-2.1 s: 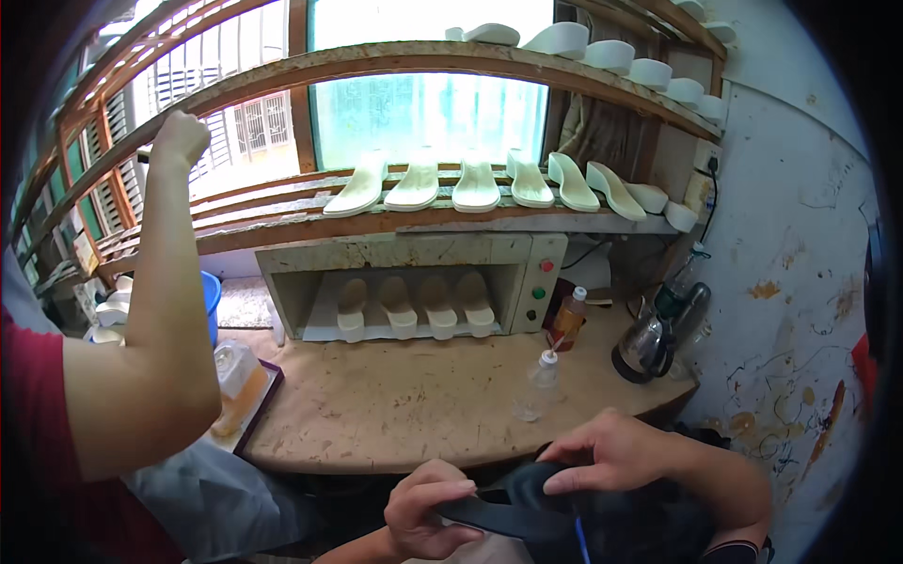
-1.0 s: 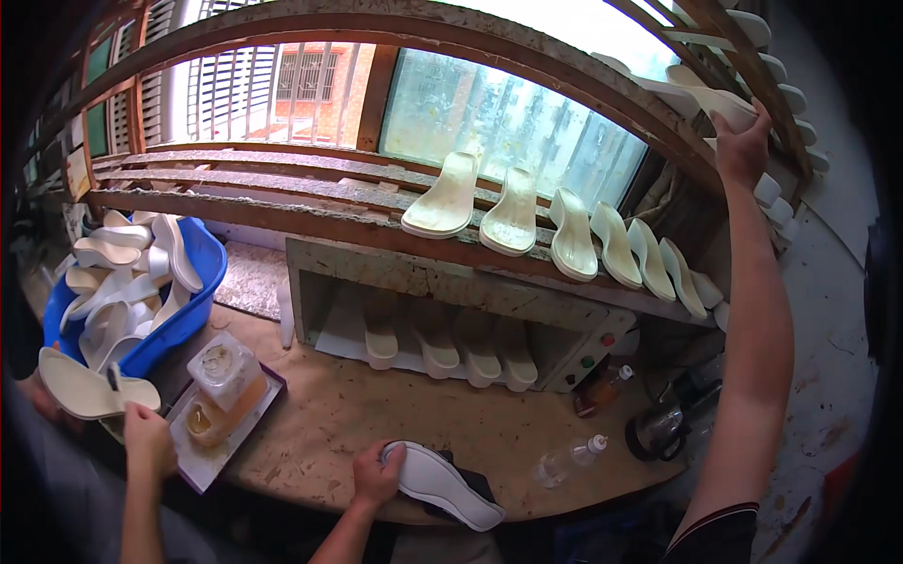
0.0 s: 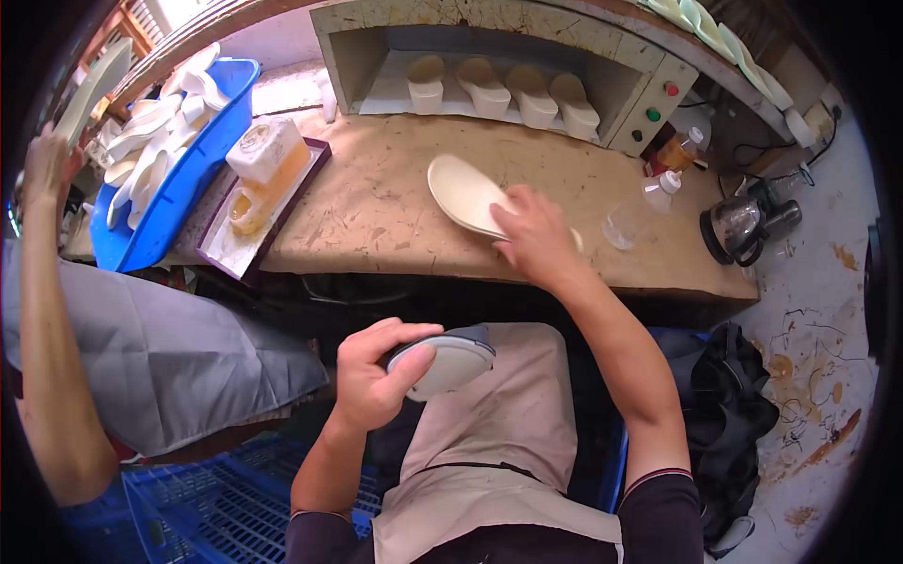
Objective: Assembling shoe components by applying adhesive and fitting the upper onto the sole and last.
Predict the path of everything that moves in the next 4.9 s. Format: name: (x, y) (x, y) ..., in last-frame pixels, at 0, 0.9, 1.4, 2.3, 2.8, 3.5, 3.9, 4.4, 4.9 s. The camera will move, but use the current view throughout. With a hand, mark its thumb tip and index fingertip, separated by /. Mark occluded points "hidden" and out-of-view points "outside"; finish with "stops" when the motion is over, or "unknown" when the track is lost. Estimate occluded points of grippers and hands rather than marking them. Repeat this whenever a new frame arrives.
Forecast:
black sandal upper with grey insole: (443, 361) (462, 355) (446, 374) (486, 361) (500, 371) (495, 361) (479, 366) (475, 375) (471, 373)
white wedge sole: (487, 206) (506, 382) (483, 376) (476, 394) (479, 409) (532, 365) (512, 369) (503, 367) (496, 364)
left hand: (408, 350)/(420, 333) (435, 330)/(456, 330) (435, 336)/(455, 338) (443, 353)/(466, 347) (460, 392)/(478, 370) (480, 324)/(488, 311) (468, 320)/(486, 319) stops
right hand: (501, 253)/(495, 208) (523, 399)/(509, 385) (502, 384)/(496, 379) (491, 399)/(508, 397) (493, 414)/(502, 406) (551, 384)/(524, 351) (514, 396)/(506, 361) (507, 389)/(496, 363) (501, 387)/(492, 360)

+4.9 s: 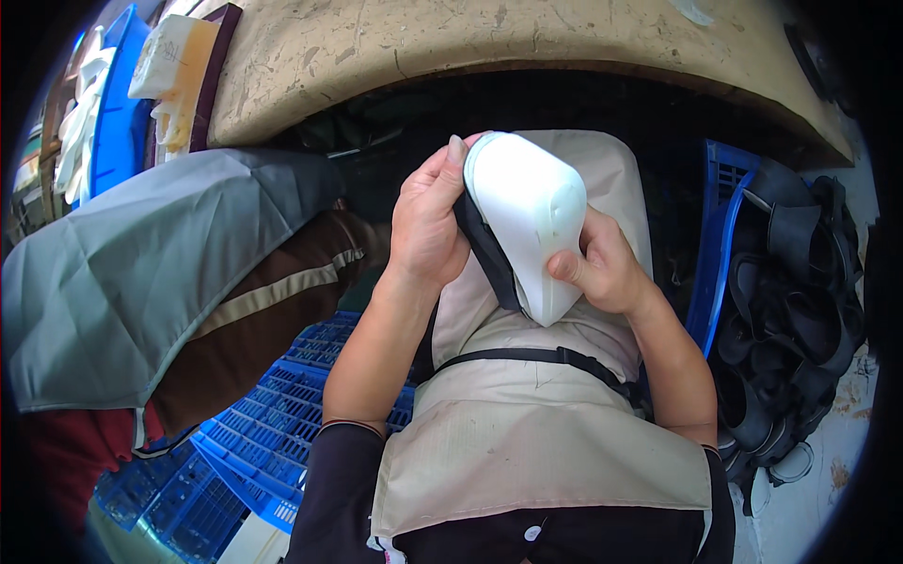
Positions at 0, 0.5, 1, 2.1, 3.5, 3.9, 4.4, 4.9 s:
black sandal upper with grey insole: (483, 243) (481, 252) (458, 263) (509, 240) (487, 202) (494, 227) (482, 220) (474, 225)
white wedge sole: (526, 223) (523, 228) (520, 251) (556, 218) (429, 193) (443, 219) (432, 215) (426, 219)
left hand: (452, 142)/(492, 141) (447, 158)/(486, 150) (441, 188)/(485, 174) (515, 236)/(525, 227) (427, 188)/(426, 176) (442, 204)/(449, 204) (432, 210)/(438, 208) (425, 213)/(436, 210)
right hand: (540, 269)/(526, 209) (534, 296)/(532, 193) (530, 333)/(520, 216) (542, 282)/(541, 203) (527, 206)/(522, 179) (489, 232)/(483, 212) (480, 281)/(484, 238) (461, 293)/(472, 239)

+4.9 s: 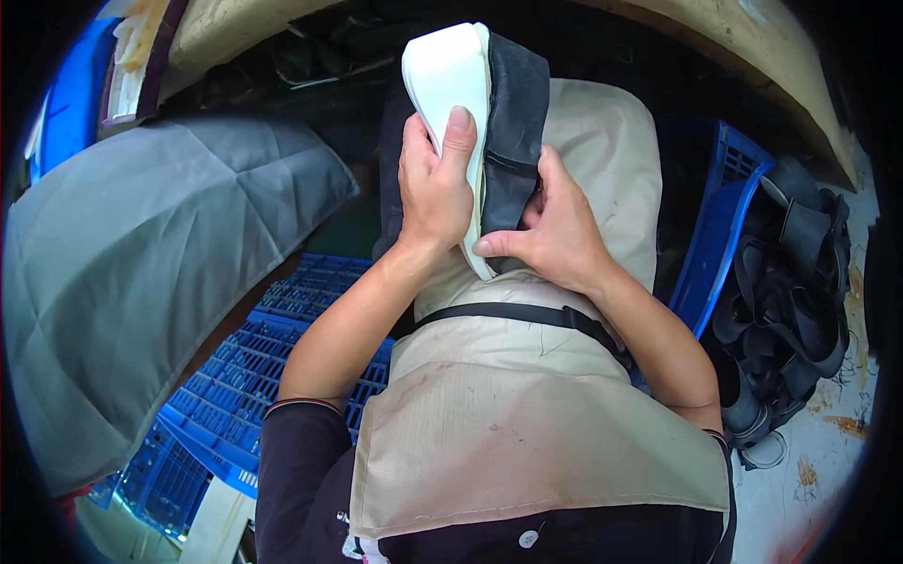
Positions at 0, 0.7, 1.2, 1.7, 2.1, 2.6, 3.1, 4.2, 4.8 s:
black sandal upper with grey insole: (514, 144) (541, 88) (645, 61) (527, 87) (442, 96) (439, 104) (444, 127) (455, 165) (466, 121)
white wedge sole: (451, 127) (442, 28) outside outside outside outside (448, 19) (459, 71) (493, 20)
clear plastic bottle with needle nozzle: hidden hidden hidden hidden hidden (791, 92) (791, 101) (735, 75) (779, 91)
left hand: (460, 115)/(461, 121) (447, 50)/(501, 41) (649, 111)/outside (513, 91)/outside (444, 114)/outside (434, 114)/outside (414, 132)/(407, 10) (424, 175)/(432, 60) (451, 148)/(444, 22)
right hand: (486, 226)/(505, 162) (639, 98)/(643, 36) (693, 88)/(704, 6) unknown

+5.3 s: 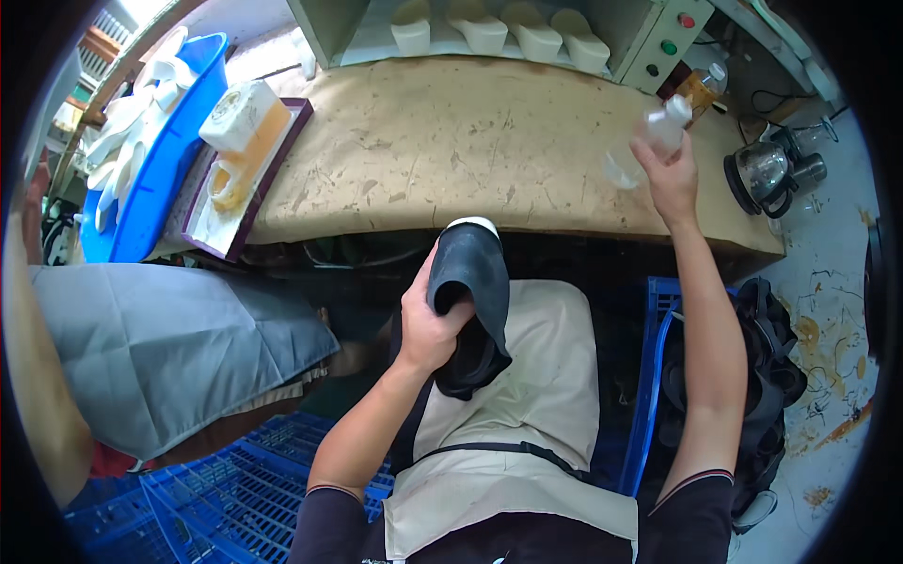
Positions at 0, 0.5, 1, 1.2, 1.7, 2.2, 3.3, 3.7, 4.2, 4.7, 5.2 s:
black sandal upper with grey insole: (470, 303) (479, 321) (459, 343) (460, 338) (483, 376) (505, 368) (478, 360) (475, 365) (475, 375) (472, 357) (464, 303)
white wedge sole: (473, 226) (476, 265) (455, 299) (458, 290) (485, 345) (508, 344) hidden hidden hidden hidden (488, 220)
clear plastic bottle with needle nozzle: (660, 131) (629, 148) stops
left hand: (470, 309)/(450, 243) (472, 327)/(454, 275) (435, 341)/(445, 302) (439, 329)/(449, 297) (468, 368)/(467, 359) (490, 360)/(493, 363) (478, 378)/(460, 320) (469, 333)/(456, 329) (461, 319)/(451, 346) (468, 375)/(462, 313) (421, 386)/(406, 351)
right hand: (634, 147)/(664, 121) (503, 311)/(497, 259) (486, 326)/(470, 296) (478, 320)/(475, 301) (495, 379)/(501, 360) (526, 370)/(521, 361) (462, 296)/(466, 302) (487, 370)/(480, 321) (480, 409)/(471, 348) (475, 387)/(480, 296) (487, 269)/(479, 223)

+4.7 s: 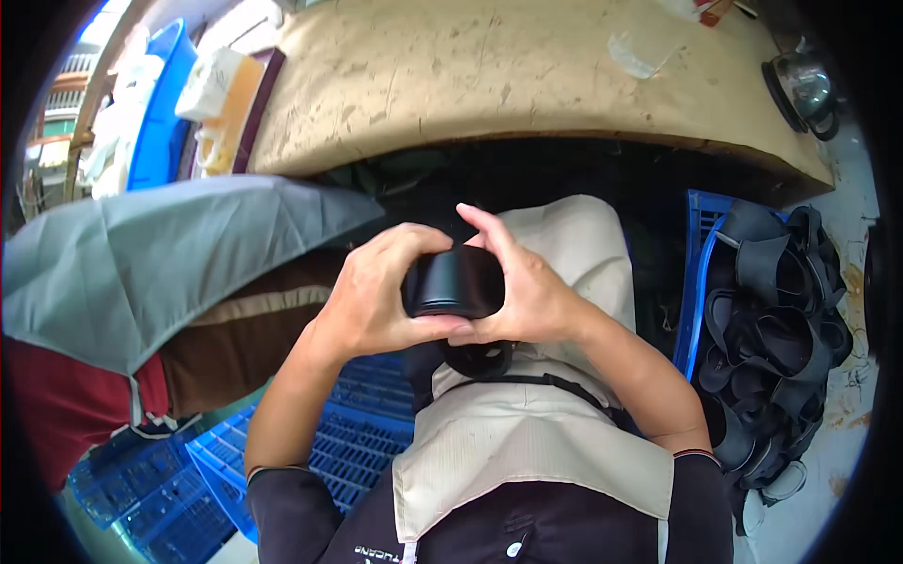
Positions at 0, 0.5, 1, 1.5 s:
black sandal upper with grey insole: (459, 296) (441, 232) (430, 283) (442, 295)
white wedge sole: hidden (460, 126) (416, 206) hidden
left hand: (452, 320)/(439, 245) (412, 329)/(395, 289) (398, 232)/(402, 208) (410, 224)/(421, 222)
right hand: (466, 332)/(469, 220) (461, 187)/(454, 132) (435, 219)/(422, 188) (440, 230)/(435, 241)

